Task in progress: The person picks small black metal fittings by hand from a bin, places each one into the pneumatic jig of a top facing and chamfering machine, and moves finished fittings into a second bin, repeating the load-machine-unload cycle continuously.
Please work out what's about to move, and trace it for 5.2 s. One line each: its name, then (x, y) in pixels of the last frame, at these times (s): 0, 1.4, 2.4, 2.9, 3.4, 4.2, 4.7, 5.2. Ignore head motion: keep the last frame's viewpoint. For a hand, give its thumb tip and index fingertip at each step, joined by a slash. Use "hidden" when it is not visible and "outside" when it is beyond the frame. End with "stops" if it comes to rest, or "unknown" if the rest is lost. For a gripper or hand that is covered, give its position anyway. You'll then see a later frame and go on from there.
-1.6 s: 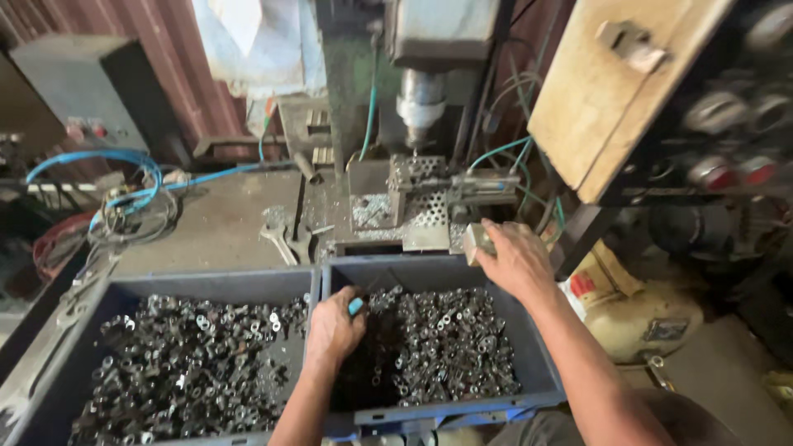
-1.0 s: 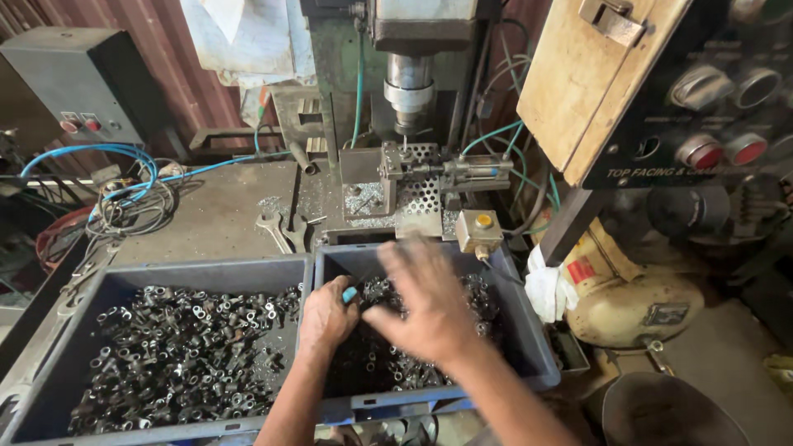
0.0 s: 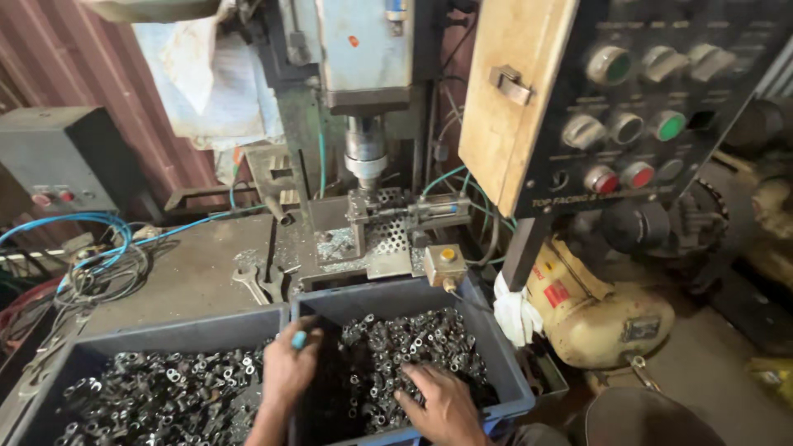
blue-handled screwdriver: (299, 338) hidden (357, 320) (361, 231) (316, 285) (333, 343) stops
small black metal fitting: hidden hidden (420, 370) (428, 366) (429, 355) (394, 287) (384, 228) (368, 206)
left hand: (315, 333)/(311, 321) (139, 421)/(131, 436) (369, 318)/(358, 296) (345, 234)/(343, 236) (331, 290)/(329, 280) (336, 341)/(335, 327) stops
right hand: (399, 390)/(406, 361) (406, 390)/(412, 366) (407, 386)/(409, 369) (404, 385)/(410, 370) (414, 374)/(415, 357) (424, 282)/(420, 280) (408, 226)/(409, 227) (399, 230)/(400, 226)

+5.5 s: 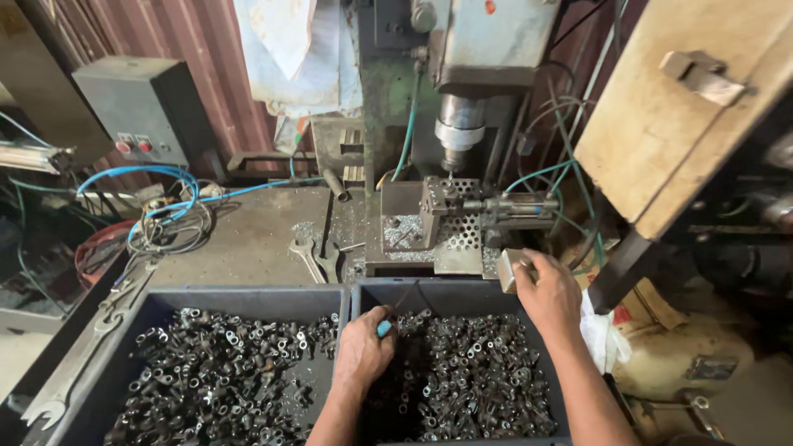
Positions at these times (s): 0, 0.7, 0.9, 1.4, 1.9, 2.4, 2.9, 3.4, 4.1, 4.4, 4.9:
blue-handled screwdriver: (385, 326) (382, 322) (384, 322) (337, 311) (298, 332) (290, 342) (331, 343) (468, 367) (410, 232) (430, 218) (432, 216)
small black metal fitting: hidden hidden hidden hidden hidden hidden (377, 347) (494, 369) (462, 382) stops
left hand: (391, 325)/(390, 309) (386, 328)/(386, 304) (386, 329)/(389, 305) (343, 312)/(342, 292) (301, 355)/(301, 365) (300, 363)/(299, 372) (361, 338)/(363, 339) (493, 369)/(496, 357) (405, 235)/(407, 224) (413, 216)/(411, 221) (414, 221)/(412, 219)
right hand: (517, 264)/(527, 253) (488, 331)/(485, 286) (435, 391)/(437, 350) (463, 389)/(476, 351) (463, 398)/(472, 378) (462, 391)/(471, 372) (454, 391)/(460, 369) (495, 371)/(485, 359) (457, 393)/(457, 378) (455, 398)/(453, 385) (458, 400)/(456, 387)

